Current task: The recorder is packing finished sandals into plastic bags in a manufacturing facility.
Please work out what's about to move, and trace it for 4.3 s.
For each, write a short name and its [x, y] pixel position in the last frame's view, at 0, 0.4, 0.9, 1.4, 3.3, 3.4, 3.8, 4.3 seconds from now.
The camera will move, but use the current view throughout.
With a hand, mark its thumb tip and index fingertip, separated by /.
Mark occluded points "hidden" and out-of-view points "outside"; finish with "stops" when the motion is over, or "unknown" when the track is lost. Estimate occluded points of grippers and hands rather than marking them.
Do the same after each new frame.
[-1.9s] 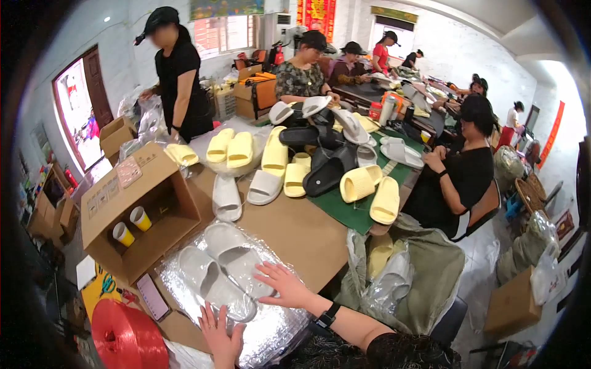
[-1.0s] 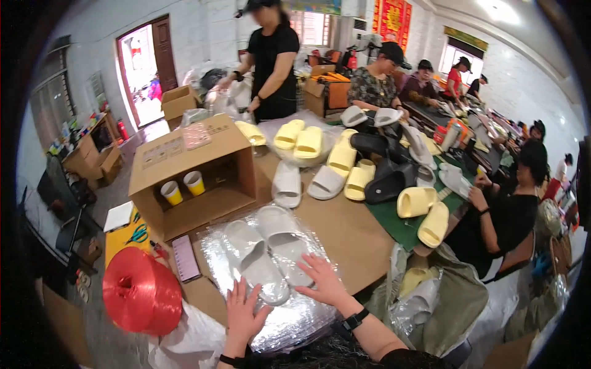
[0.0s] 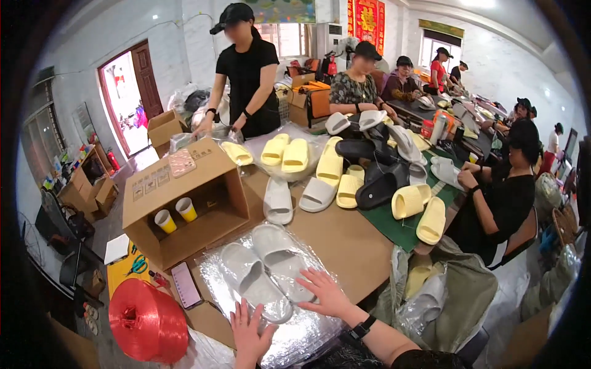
left hand: [276, 328]/[260, 308] [277, 329]/[262, 310] [273, 329]/[260, 310] [277, 324]/[263, 305] [272, 327]/[258, 306] [273, 327]/[258, 305] [275, 328]/[254, 304] [274, 327]/[245, 302]
right hand: [299, 305]/[298, 279] [301, 306]/[300, 281] [300, 306]/[299, 280] [302, 304]/[300, 279] [265, 273]/[276, 267] [261, 273]/[273, 268] [257, 271]/[266, 266] [256, 265]/[264, 263]

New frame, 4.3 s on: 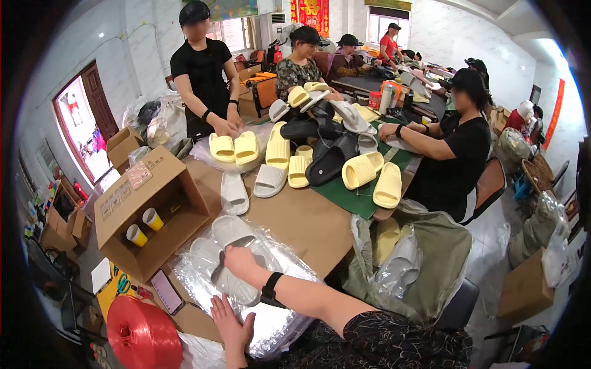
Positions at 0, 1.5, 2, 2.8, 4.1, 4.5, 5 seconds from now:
pair of gray sandals in a clear bag: [233, 256] [397, 255] [405, 258] [387, 260] stops
pair of yellow sandals: [375, 177] [375, 177] [375, 177] [363, 179] [302, 225] [299, 225] [282, 242]
right hand: [224, 258]/[231, 254] [409, 260]/[416, 261] [411, 264]/[420, 265] [367, 181]/[376, 172] [310, 224]/[308, 210] [303, 222]/[296, 213] [294, 242]/[288, 235]

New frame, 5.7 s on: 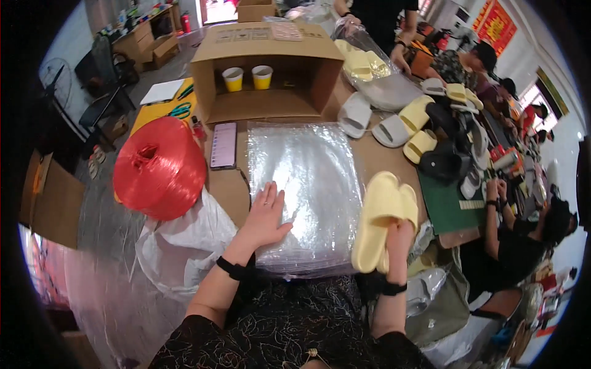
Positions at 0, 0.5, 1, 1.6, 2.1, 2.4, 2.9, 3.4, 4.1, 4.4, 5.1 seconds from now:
pair of yellow sandals: [385, 220] [390, 239] [397, 238] [342, 245] [337, 250] [347, 251] [361, 255] [346, 259] [334, 221] [336, 206] [337, 199]
single clear plastic bag: [303, 194] [303, 194] [306, 195] [301, 185] [303, 180] [301, 180] [302, 186] [305, 182] [313, 183] [300, 177] [285, 179]
stack of plastic bags with pink strips: hidden hidden [534, 196] [534, 196] [534, 196] [534, 196] [534, 196] [534, 196] [534, 196] [534, 196] [487, 238]
left hand: [288, 225]/[280, 192] [305, 240]/[309, 213] [307, 227]/[311, 211] [299, 202]/[303, 196] [305, 203]/[310, 199] [314, 222]/[313, 207] [309, 231]/[314, 213] [312, 218]/[314, 213] [308, 235]/[318, 230] [296, 220]/[303, 209] [437, 220]/[423, 221]
right hand: [391, 223]/[394, 222] [399, 243]/[401, 235] [406, 241]/[408, 232] [359, 257]/[365, 239] [341, 268]/[349, 265] [348, 262]/[357, 259] [365, 262]/[373, 262] [347, 272]/[357, 269] [334, 224]/[336, 223] [331, 210]/[346, 201] [476, 240]/[483, 246]

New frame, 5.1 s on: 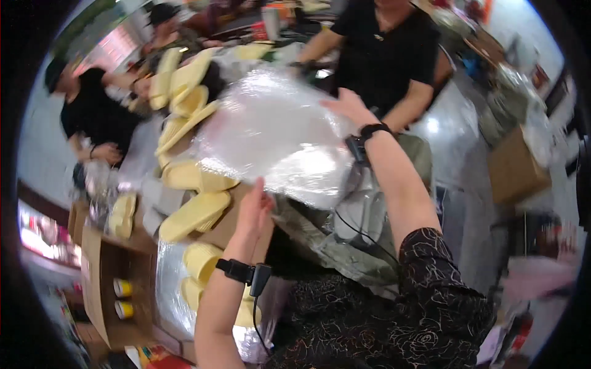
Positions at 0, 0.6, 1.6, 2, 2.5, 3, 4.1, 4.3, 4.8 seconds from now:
stack of plastic bags with pink strips: [275, 137] [283, 138] [253, 126] [242, 123] [152, 157] [168, 364] [145, 336] [122, 321] [129, 364]
left hand: [255, 179]/[260, 186] [225, 171]/[233, 172] [256, 162]/[256, 162] [255, 167]/[258, 165] [228, 210]/[225, 193] [93, 335]/[101, 306] [125, 343]/[130, 330] [123, 351]/[127, 340] [160, 367]/[162, 354]
right hand: [314, 108]/[331, 93] [436, 237]/[456, 232] [297, 105]/[309, 89] [302, 109]/[301, 103] [277, 44]/[257, 32] [116, 258]/[114, 263] [147, 198]/[146, 185] [206, 250]/[206, 237] [209, 279]/[210, 275]

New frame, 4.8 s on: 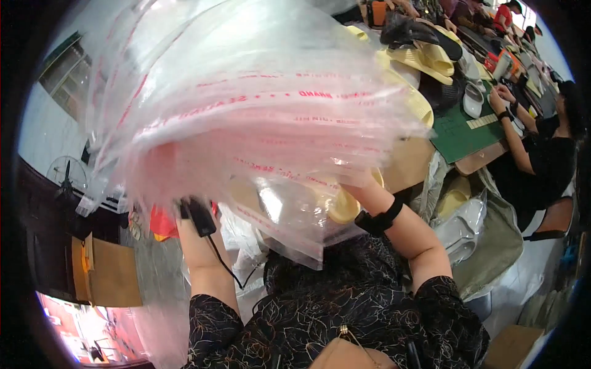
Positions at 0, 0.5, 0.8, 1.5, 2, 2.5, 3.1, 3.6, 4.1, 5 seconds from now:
pair of yellow sandals: [344, 198] [344, 198] [344, 198] [344, 198] [344, 198] [344, 198] [344, 198] hidden hidden [391, 128]
stack of plastic bags with pink strips: [254, 106] [198, 90] [204, 100] [194, 77] [212, 81] [222, 86] [286, 86] [312, 170] [311, 172] [327, 178]
left hand: [242, 150]/[259, 147] [199, 140]/[214, 136] [232, 212]/[246, 203] [249, 209]/[260, 200] [228, 199]/[239, 191] [279, 256]/[287, 246] [246, 124]/[255, 119] [270, 191]/[282, 186] [264, 198]/[275, 197] [273, 196]/[281, 196]
right hand: [338, 160]/[335, 159] [297, 134]/[299, 130] [327, 110]/[329, 103] [378, 130]/[369, 123] [349, 113]/[347, 106] [373, 154]/[366, 151] [362, 177]/[354, 173] [361, 196]/[352, 196] [379, 159]/[371, 149] [389, 149]/[393, 149]

